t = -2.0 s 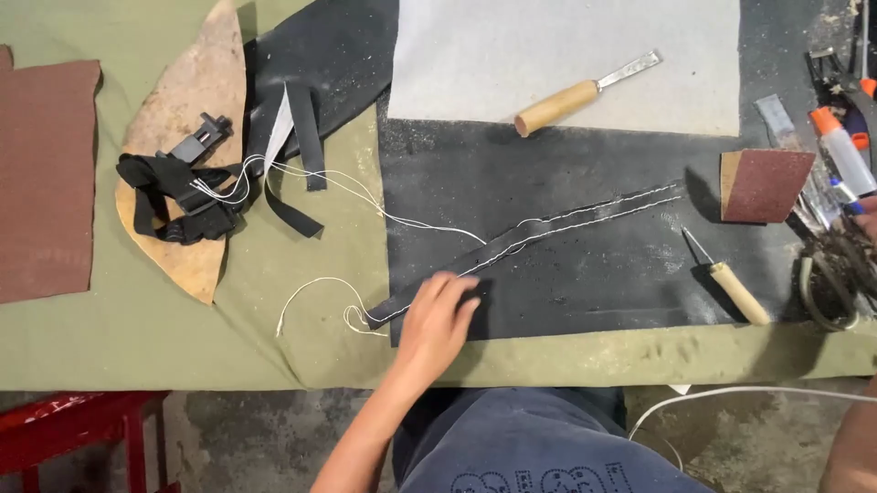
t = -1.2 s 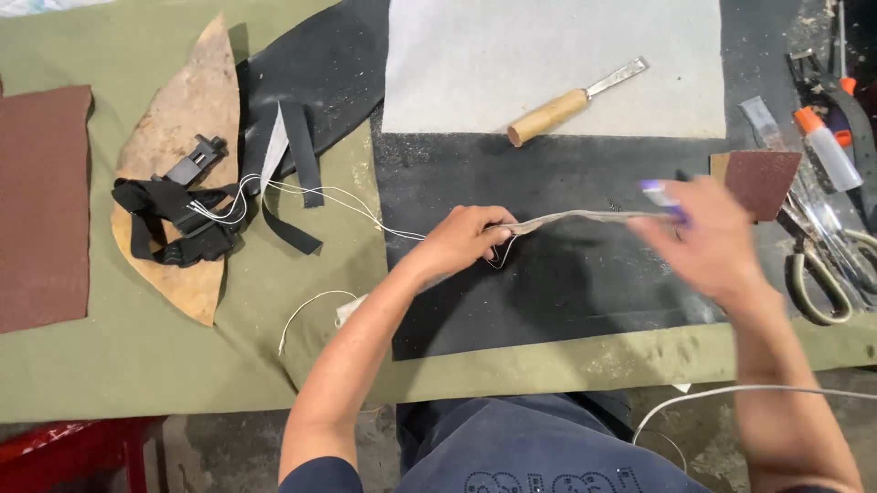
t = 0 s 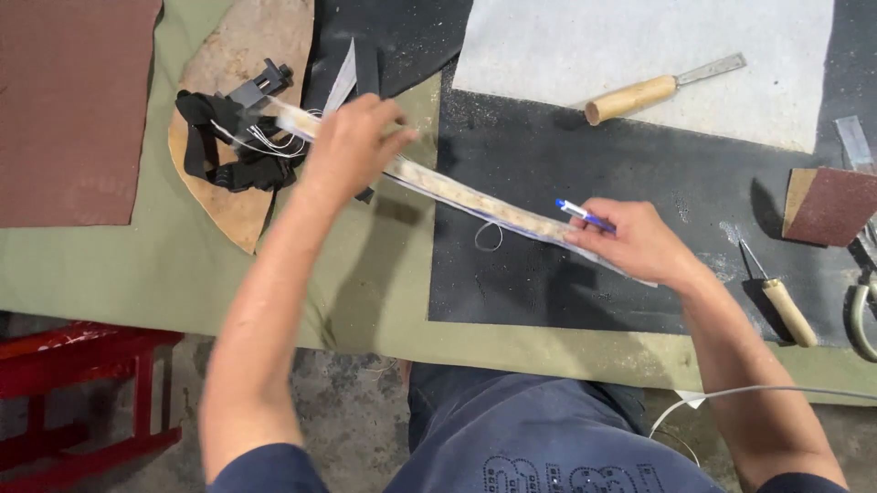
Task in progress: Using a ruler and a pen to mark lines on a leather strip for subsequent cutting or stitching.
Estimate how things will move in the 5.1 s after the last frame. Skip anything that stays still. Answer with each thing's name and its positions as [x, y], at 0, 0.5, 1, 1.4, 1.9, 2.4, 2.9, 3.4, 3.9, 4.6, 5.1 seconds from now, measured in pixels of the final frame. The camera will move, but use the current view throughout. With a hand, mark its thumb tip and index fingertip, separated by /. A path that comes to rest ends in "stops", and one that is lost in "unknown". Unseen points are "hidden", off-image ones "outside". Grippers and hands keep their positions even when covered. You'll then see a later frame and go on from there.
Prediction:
long leather strip with white thread: [459, 197] [516, 233] [514, 228] [513, 230] [522, 239] [529, 235] [524, 237] [521, 237] [530, 235] [528, 233] [533, 240]
blue and white ballpoint pen: [589, 216] [608, 245] [613, 244] [609, 249] [622, 257] [632, 255] [643, 261] [642, 265] [763, 266] outside [716, 277]
clear plastic ruler: [863, 171] [863, 171] [863, 171] [863, 171] [863, 171] [863, 171] [863, 171] [863, 171] [863, 171] outside [851, 231]
left hand: [421, 138]/[401, 129] [499, 234]/[519, 213] [483, 229]/[484, 202] [465, 224]/[485, 193] [210, 137]/[212, 84] [561, 293]/[581, 248] [580, 306]/[580, 252] [578, 307]/[578, 254] [585, 304]/[588, 251] [585, 297]/[582, 247] [603, 279]/[598, 253]
right hand: [570, 236]/[580, 236] [596, 260]/[598, 259] [598, 258]/[600, 257] [600, 263]/[602, 262] [603, 267]/[615, 279] [621, 272]/[625, 266] [636, 273]/[643, 275] [636, 273]/[644, 277] [746, 272]/[753, 261] outside [693, 277]/[698, 270]

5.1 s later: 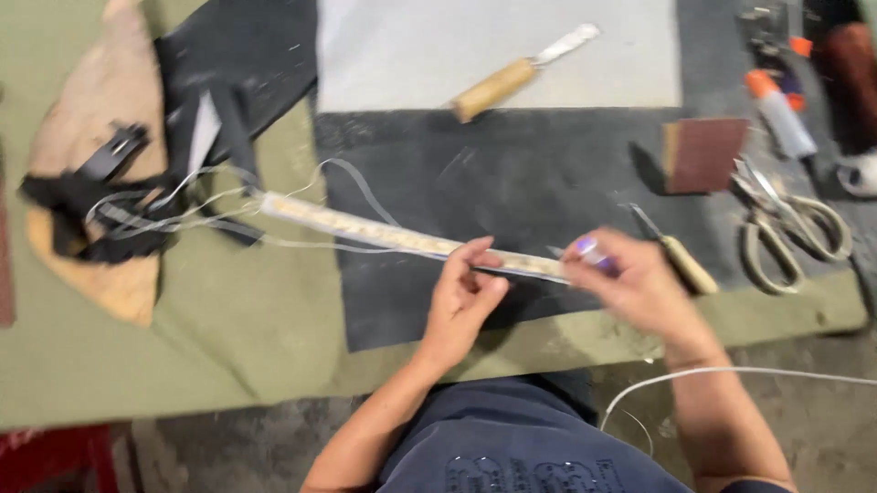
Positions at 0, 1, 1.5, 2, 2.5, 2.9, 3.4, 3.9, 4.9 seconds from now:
long leather strip with white thread: [438, 246] [438, 246] [437, 248] [442, 252] [442, 249] [442, 249] [447, 252] [446, 243] [414, 225]
blue and white ballpoint pen: [596, 256] [440, 301] [490, 242] [503, 252] [511, 280] [557, 294] [628, 279] [623, 242] [581, 235]
clear plastic ruler: [548, 260] [353, 236] [323, 255] [336, 248] [413, 195] [440, 250] [432, 297] [396, 296] [392, 286]
left hand: [494, 281]/[485, 255] [372, 265]/[357, 244] [347, 284]/[313, 263] [359, 275]/[329, 254] [406, 177]/[427, 164] [435, 232]/[422, 216] [393, 267]/[373, 252] [345, 269]/[304, 263] [472, 222]/[469, 219]
right hand: [577, 260]/[580, 252] [430, 311]/[435, 313] [480, 266]/[489, 244] [495, 274]/[506, 254] [488, 292]/[486, 268] [532, 301]/[538, 297] [613, 293]/[625, 270] [608, 259]/[617, 242] [577, 243]/[581, 243]

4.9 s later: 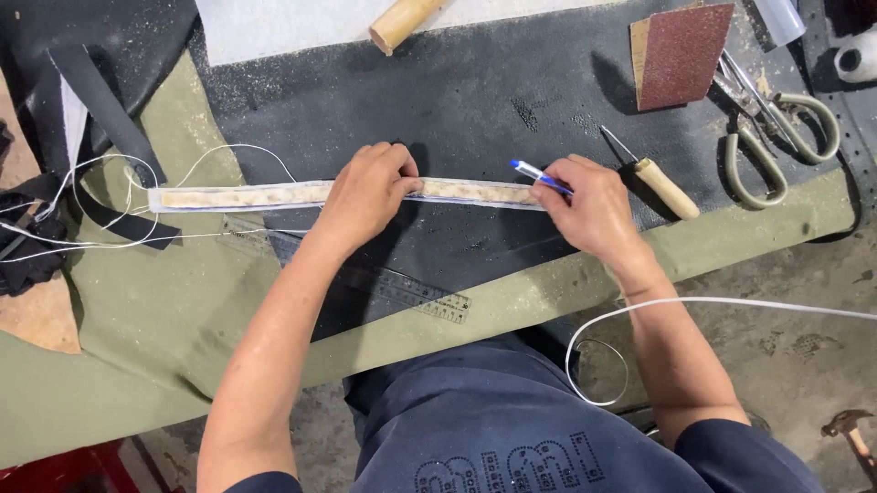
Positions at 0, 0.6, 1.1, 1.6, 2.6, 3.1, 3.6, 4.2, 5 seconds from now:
blue and white ballpoint pen: [544, 178] [657, 150] [633, 160] [549, 209] [568, 236] [568, 173] [578, 169] [572, 175] [527, 237]
awl with wooden handle: [655, 178] [657, 172] [656, 137] [633, 169] stops
left hand: [418, 182]/[414, 179] [524, 238]/[499, 186] [544, 245]/[509, 185] [540, 248]/[511, 188] [518, 267]/[511, 206] [525, 248]/[519, 195] [538, 244]/[556, 198] [538, 252]/[544, 208] [463, 265]/[427, 201]
right hand: [540, 188]/[545, 187] [631, 174]/[659, 149] [624, 153]/[639, 131] [557, 206]/[557, 193] [564, 223]/[558, 207] [562, 189]/[572, 193] [561, 193]/[557, 191] [561, 197]/[561, 198] [538, 242]/[525, 214]

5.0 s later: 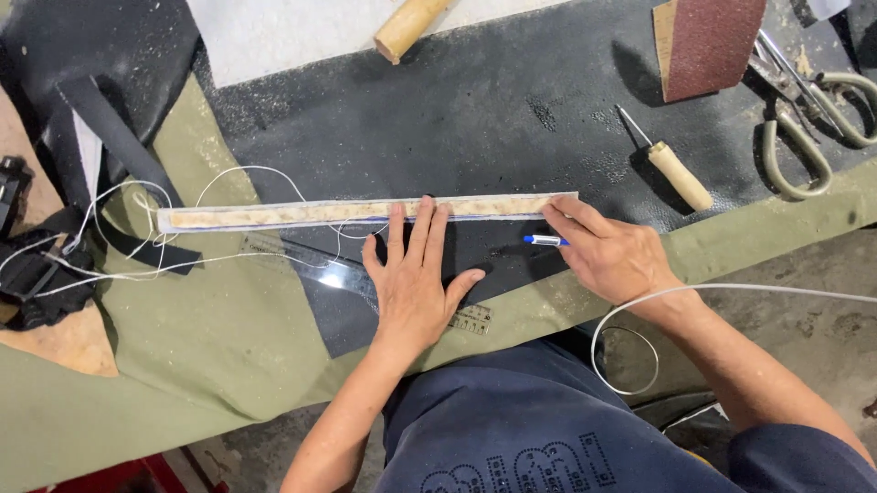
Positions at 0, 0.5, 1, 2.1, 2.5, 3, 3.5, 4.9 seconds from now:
long leather strip with white thread: [370, 211] [369, 215] [367, 215] [354, 214] [348, 218] [360, 218] [352, 217] [346, 220]
blue and white ballpoint pen: [551, 241] [558, 237] [555, 208] [498, 181] [490, 157] [483, 174] [492, 158] [500, 190]
left hand: [485, 275]/[445, 210] [478, 281]/[443, 217] [421, 242]/[414, 211] [443, 249]/[434, 212] [427, 232]/[421, 204] [475, 146]/[490, 99] [412, 191]/[412, 170] [456, 257]/[442, 221]
right hand: [563, 245]/[548, 216] [560, 243]/[549, 215] [560, 223]/[555, 198] [436, 182]/[456, 195] [451, 169]/[466, 201] [461, 188]/[481, 217] [453, 168]/[464, 195] [450, 185]/[472, 199]

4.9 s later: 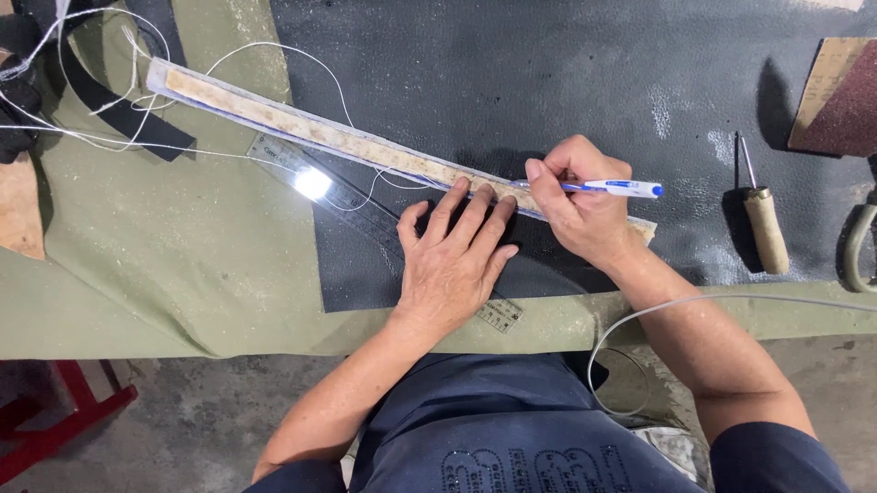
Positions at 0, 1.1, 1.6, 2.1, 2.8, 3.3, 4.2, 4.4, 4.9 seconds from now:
long leather strip with white thread: [400, 162] [407, 162] [404, 161] [399, 160] [393, 156] [395, 156] [405, 159] [416, 165] [418, 163]
blue and white ballpoint pen: [589, 186] [602, 185] [599, 191] [630, 208] [623, 214] [629, 215] [653, 223] [657, 224] [714, 239]
left hand: [516, 247]/[512, 200] [533, 260]/[523, 202] [535, 264]/[523, 203] [544, 259]/[529, 207] [560, 268]/[556, 210] [562, 269]/[556, 211] [579, 271]/[570, 216] [579, 272]/[570, 215] [588, 275]/[589, 220]
right hand: [533, 161]/[549, 185] [541, 159]/[557, 187] [542, 162]/[558, 187] [575, 170]/[583, 195] [569, 176]/[578, 201] [576, 176]/[584, 202] [600, 187]/[609, 210] [607, 185]/[614, 209] [667, 195]/[667, 209]

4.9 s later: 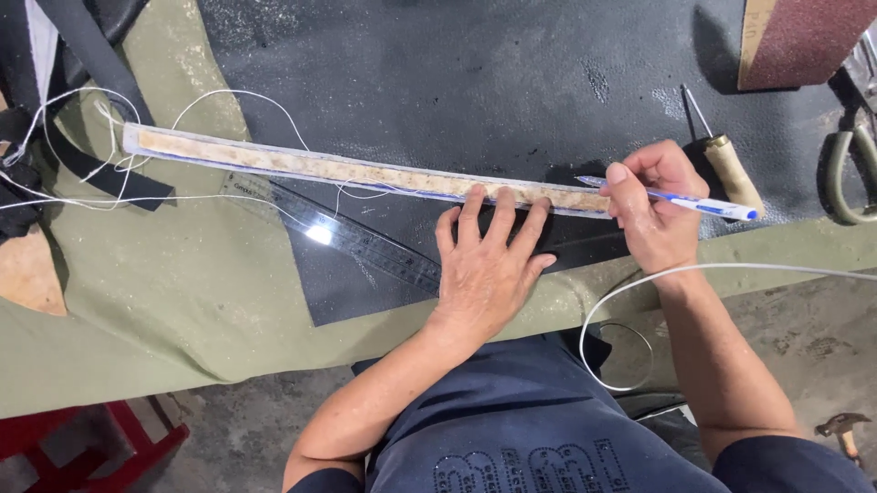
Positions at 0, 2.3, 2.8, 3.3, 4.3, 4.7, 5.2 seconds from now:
long leather strip with white thread: [373, 175] [506, 177] [473, 166] [465, 174] [450, 175] stops
blue and white ballpoint pen: [667, 197] hidden hidden hidden [503, 145] [494, 153] [501, 150]
left hand: [549, 254]/[540, 201] [399, 147]/[371, 137] [410, 149]/[381, 132] [350, 177]/[339, 167] [459, 229]/[437, 168] stops

